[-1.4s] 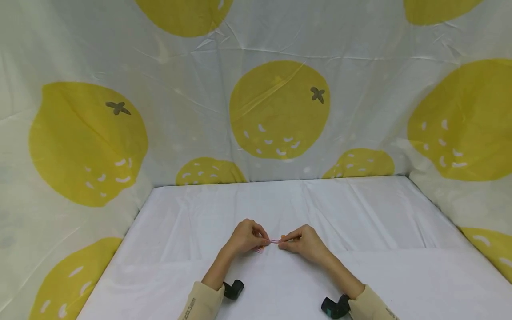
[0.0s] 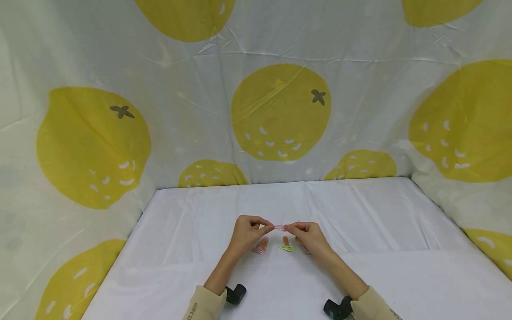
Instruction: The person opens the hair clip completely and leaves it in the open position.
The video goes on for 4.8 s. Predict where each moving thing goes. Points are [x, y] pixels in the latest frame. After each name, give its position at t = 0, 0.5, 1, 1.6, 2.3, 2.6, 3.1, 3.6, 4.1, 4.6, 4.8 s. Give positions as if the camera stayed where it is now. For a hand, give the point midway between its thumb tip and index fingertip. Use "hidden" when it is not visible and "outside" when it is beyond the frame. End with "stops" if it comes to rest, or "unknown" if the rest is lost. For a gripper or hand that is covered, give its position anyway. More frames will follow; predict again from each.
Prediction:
pink snap hair clip: [278, 227] [279, 230] [276, 229] [278, 229] [275, 225] [271, 213] [271, 202] stops
left hand: [269, 228] [268, 230] [267, 229] [268, 229] [266, 227] [262, 215] [262, 203] [261, 205] [257, 212] [268, 236] [272, 241]
right hand: [280, 230] [279, 232] [277, 230] [278, 234] [277, 224] [273, 213] [271, 202] [271, 203] [283, 206] [286, 237] [284, 246]

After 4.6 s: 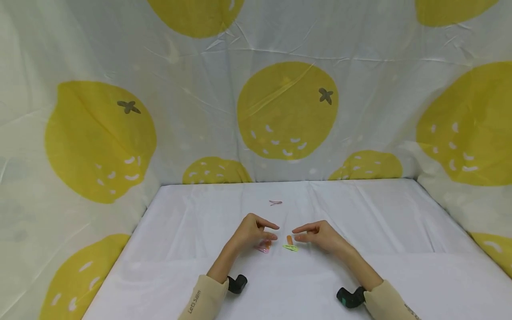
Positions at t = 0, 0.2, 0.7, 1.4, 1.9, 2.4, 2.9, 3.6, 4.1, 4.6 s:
green snap hair clip: [290, 248] [290, 248] [289, 247] [285, 237] [285, 230] [284, 227] [285, 225] [284, 228] [284, 224] [283, 223]
left hand: [272, 234] [276, 240] [276, 244] [275, 236] [275, 230] [274, 227] stops
right hand: [290, 236] [288, 245] [289, 250] [286, 240] [287, 235] [284, 232] [285, 228] stops

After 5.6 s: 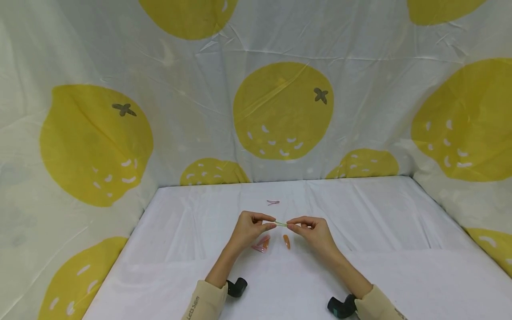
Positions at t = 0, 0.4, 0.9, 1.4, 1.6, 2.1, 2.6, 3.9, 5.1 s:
green snap hair clip: [281, 223] [278, 221] [273, 210] stops
left hand: [271, 224] [268, 222] [263, 211] [262, 208] [262, 208] [262, 208] [262, 208] [268, 235] [270, 239]
right hand: [282, 225] [279, 221] [273, 210] [272, 205] [272, 205] [273, 207] [273, 205] [282, 237] [280, 243]

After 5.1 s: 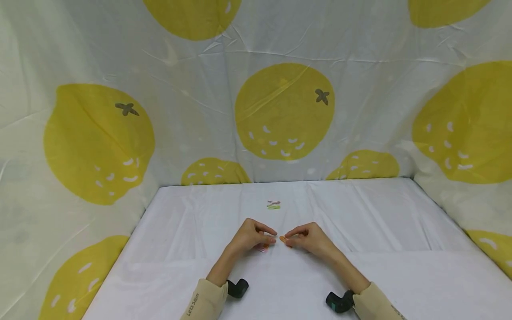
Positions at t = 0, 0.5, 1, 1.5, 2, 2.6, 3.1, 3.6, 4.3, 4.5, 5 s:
orange snap hair clip: [284, 240] [282, 240] [280, 230] [280, 228] [281, 225] [280, 223] [280, 223] [280, 223] [281, 234] [283, 230] [282, 226]
left hand: [271, 239] [272, 240] [267, 233] [268, 231] [271, 226] [270, 223] [270, 221] [271, 222] [274, 229] stops
right hand: [281, 243] [281, 244] [280, 232] [281, 229] [281, 229] [281, 228] [280, 230] [280, 230] [276, 232] [279, 228] [278, 228]

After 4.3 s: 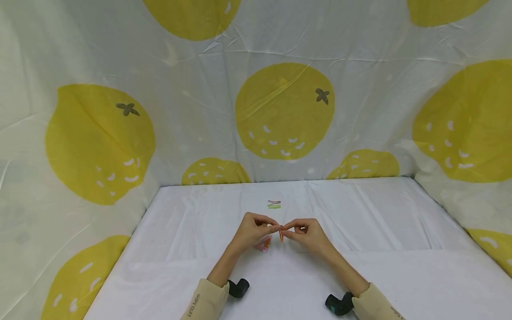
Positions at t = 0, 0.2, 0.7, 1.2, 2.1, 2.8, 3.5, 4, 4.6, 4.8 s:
orange snap hair clip: [282, 234] [284, 229] [282, 226] [282, 223] [281, 229] [280, 225] [276, 223] [273, 212] stops
left hand: [275, 229] [278, 232] [275, 231] [273, 229] [272, 232] [271, 228] [265, 224] [262, 214] stops
right hand: [277, 232] [279, 228] [278, 228] [281, 224] [280, 231] [281, 228] [276, 225] [274, 212] stops

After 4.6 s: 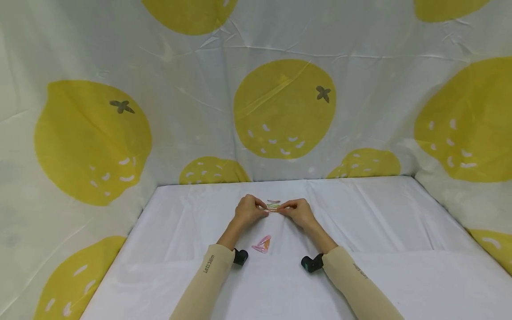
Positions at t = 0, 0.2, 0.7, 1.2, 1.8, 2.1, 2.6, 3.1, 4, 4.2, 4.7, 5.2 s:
pink snap hair clip: [264, 241] [264, 241] [264, 241] [264, 241] [264, 241] [266, 241] [270, 243] [269, 245] [273, 228] stops
left hand: [262, 211] [262, 211] [261, 211] [259, 221] [256, 241] [259, 244] [262, 247] [258, 247] [261, 228] stops
right hand: [274, 210] [274, 210] [274, 210] [274, 218] [278, 237] [271, 239] [268, 245] [268, 247] [275, 229] stops

